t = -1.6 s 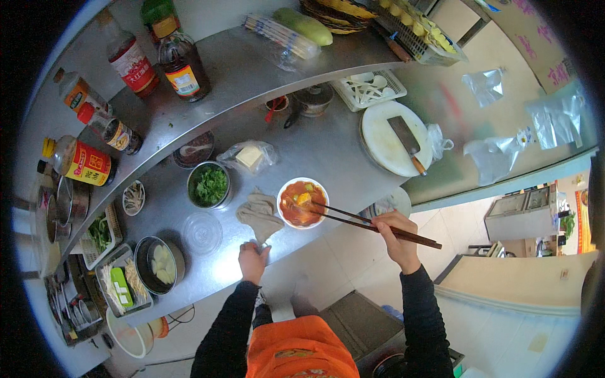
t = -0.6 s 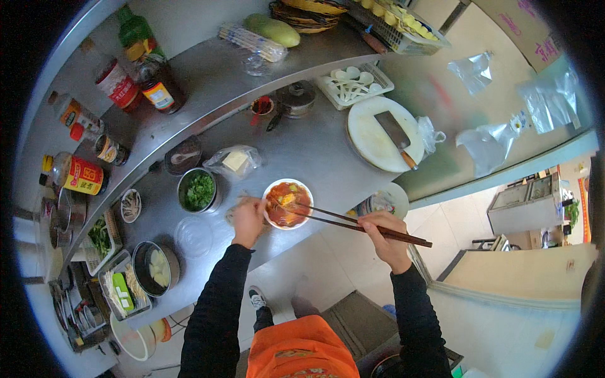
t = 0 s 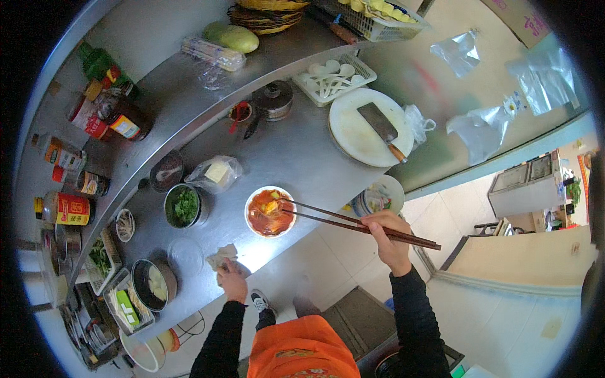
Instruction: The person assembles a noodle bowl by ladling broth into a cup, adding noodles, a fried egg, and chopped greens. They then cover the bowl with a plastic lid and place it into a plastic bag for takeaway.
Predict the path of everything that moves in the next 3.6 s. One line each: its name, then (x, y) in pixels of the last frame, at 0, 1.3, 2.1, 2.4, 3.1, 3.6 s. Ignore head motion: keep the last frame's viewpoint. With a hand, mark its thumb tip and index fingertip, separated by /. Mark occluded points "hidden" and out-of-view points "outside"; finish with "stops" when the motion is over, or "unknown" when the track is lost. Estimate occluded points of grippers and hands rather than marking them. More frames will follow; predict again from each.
long dark wooden chopsticks: (362, 225) (271, 260) (155, 280) (121, 330) (70, 352) (59, 327)
gray cleaning rag: (222, 258) (227, 241) (227, 241) (227, 241) hidden hidden
left hand: (241, 272)/(227, 258) (241, 292)/(234, 277) (227, 372)/(223, 368) (218, 373)/(215, 370) outside outside/(114, 377)
right hand: (371, 223)/(366, 223) (296, 278)/(290, 273) (160, 292)/(157, 284) (126, 338)/(129, 335) (67, 353)/(69, 350) (57, 327)/(58, 326)

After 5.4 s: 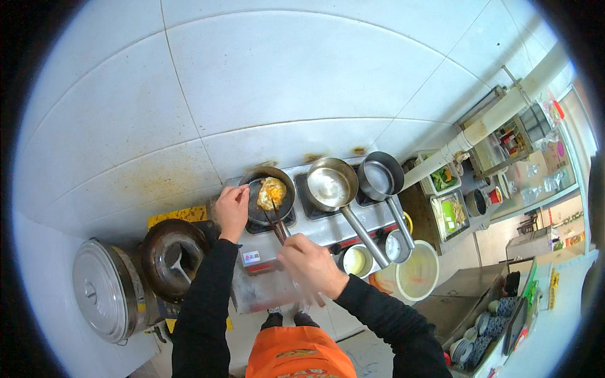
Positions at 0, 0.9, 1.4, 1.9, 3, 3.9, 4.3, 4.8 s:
long dark wooden chopsticks: (287, 246) (294, 246) (303, 248) (322, 231) (513, 280) (522, 234) (512, 209) (509, 202)
fried egg: (271, 193) (274, 191) (275, 191) (278, 180) (489, 221) (511, 213) (499, 197) (495, 196)
left hand: (246, 190)/(246, 187) (233, 181)/(235, 187) (239, 182)/(244, 191) (254, 203)/(253, 199) (419, 267)/(429, 257) (440, 277)/(439, 273) (422, 278)/(422, 274) (436, 284)/(433, 282)
right hand: (283, 261)/(283, 254) (286, 258)/(288, 249) (292, 262)/(295, 253) (315, 236)/(318, 228) (500, 286)/(506, 282) (517, 235)/(519, 235) (508, 212)/(508, 210) (505, 205)/(506, 205)

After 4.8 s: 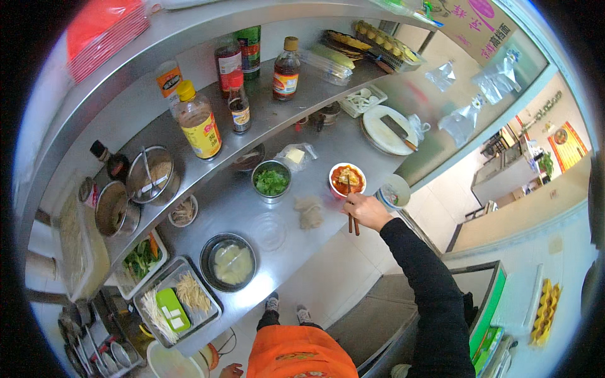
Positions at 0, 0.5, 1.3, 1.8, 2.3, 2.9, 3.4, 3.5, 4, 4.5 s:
long dark wooden chopsticks: (352, 204) (366, 218) (218, 261) (214, 256) stops
gray cleaning rag: (308, 212) (308, 212) (308, 212) (309, 210) (324, 219) (367, 161) (372, 161) stops
steel bowl of chopped cilantro: (271, 180) (271, 180) (271, 180) (271, 180) (271, 180) (271, 180) (274, 186) (284, 190) (288, 189) (288, 189)
pinch of cilantro: hidden hidden hidden hidden hidden hidden hidden hidden (297, 190) (354, 170)
left hand: (239, 371)/(240, 366) outside (267, 377)/(260, 370) (312, 341)/(304, 333) (322, 321)/(315, 315) (333, 282)/(332, 283) (272, 212)/(265, 216) (284, 216)/(278, 220) (284, 215)/(276, 220) (297, 242)/(288, 241)
right hand: (347, 213)/(351, 210) (359, 223)/(366, 218) (229, 287)/(226, 282) (302, 236)/(298, 228) (322, 232)/(319, 228) (369, 171)/(364, 161) (279, 198)/(280, 195) (283, 200)/(286, 202) (298, 196)/(301, 191) (355, 175)/(356, 171)

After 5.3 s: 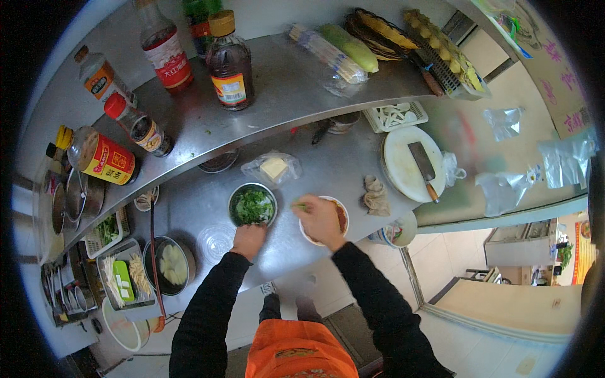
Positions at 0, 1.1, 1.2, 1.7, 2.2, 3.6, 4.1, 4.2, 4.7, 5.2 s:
steel bowl of chopped cilantro: (252, 207) (181, 211) (185, 209) (257, 203) (247, 197) stops
pinch of scallions: hidden hidden (254, 211) (334, 212) (334, 215) hidden hidden hidden (326, 216) (326, 216)
steel pot of sesame seeds: (83, 197) (83, 197) (83, 197) (83, 197) (83, 197) (245, 239) (327, 217) (326, 211) (289, 194) (294, 242)
metal spoon: (80, 181) (80, 181) (80, 181) hidden hidden (267, 232) (325, 231) (329, 226) (358, 218) (303, 244)
left hand: (260, 231)/(258, 231) (200, 234)/(194, 234) (203, 233)/(198, 233) (259, 233)/(257, 232) (256, 227)/(252, 215) (219, 244)/(208, 243) (295, 220)/(287, 218) (295, 214)/(288, 213) (263, 200)/(256, 200) (265, 252)/(258, 251)
right hand: (294, 210)/(296, 204) (254, 213)/(253, 211) (252, 212)/(253, 209) (336, 214)/(339, 211) (339, 217)/(341, 215) (292, 233)/(302, 236) (353, 229)/(351, 242) (361, 225)/(358, 240) (375, 230)/(379, 234) (331, 252)/(332, 252)

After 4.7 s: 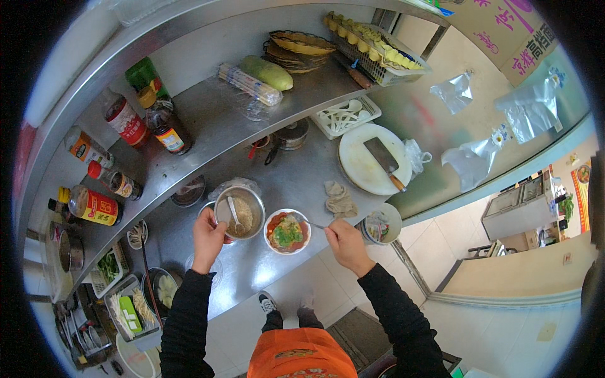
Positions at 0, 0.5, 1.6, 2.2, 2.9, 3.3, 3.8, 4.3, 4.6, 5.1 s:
steel pot of sesame seeds: (239, 213) (245, 251) (87, 240) stops
metal spoon: (310, 223) (267, 254) (88, 227) hidden hidden hidden hidden hidden hidden hidden
clear plastic lid: (201, 269) (201, 269) (201, 269) (283, 245) (286, 235) (286, 235) (287, 234) (286, 238) stops
left hand: (224, 222)/(217, 223) (228, 265)/(221, 265) (122, 285)/(129, 288) (254, 257)/(256, 253) (265, 242)/(263, 234) (269, 248)/(264, 241) (278, 255)/(270, 245) (279, 214)/(280, 216) (279, 215)/(280, 217) (272, 222)/(273, 214)
right hand: (326, 231)/(333, 234) (282, 257)/(287, 257) (225, 284)/(224, 282) (306, 253)/(308, 248) (307, 240)/(307, 240) (304, 246)/(305, 244) (294, 256)/(297, 252) (298, 215)/(298, 221) (298, 215)/(298, 220) (303, 219)/(302, 222)

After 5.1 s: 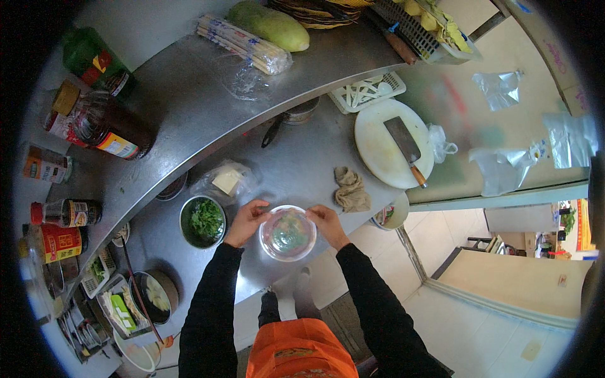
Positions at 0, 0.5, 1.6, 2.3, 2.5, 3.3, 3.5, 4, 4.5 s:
gray cleaning rag: (351, 190) (351, 190) (351, 190) (351, 190) (351, 190) (351, 190) (351, 190) (367, 179) (377, 187)
paper noodle bowl: (287, 233) (287, 233) (287, 233) (287, 233) (287, 233) (287, 233) (289, 228) (291, 185) (296, 166)
clear plastic lid: (287, 233) (287, 234) (289, 235) (288, 237) (288, 237) (292, 237) (297, 231) (302, 180) (322, 158)
left hand: (270, 214)/(270, 204) (264, 225)/(264, 215) (294, 263)/(312, 220) (260, 229)/(262, 228) (261, 232)/(262, 228) (281, 259)/(310, 225) (286, 256)/(308, 218) (299, 219)/(302, 170) (295, 199)/(296, 152)
right hand: (306, 212)/(305, 215) (313, 225)/(311, 225) (308, 250)/(308, 244) (293, 258)/(294, 254) (289, 259)/(293, 253) (294, 256)/(297, 252) (325, 240)/(327, 231) (356, 198)/(354, 188) (414, 205)/(416, 192)

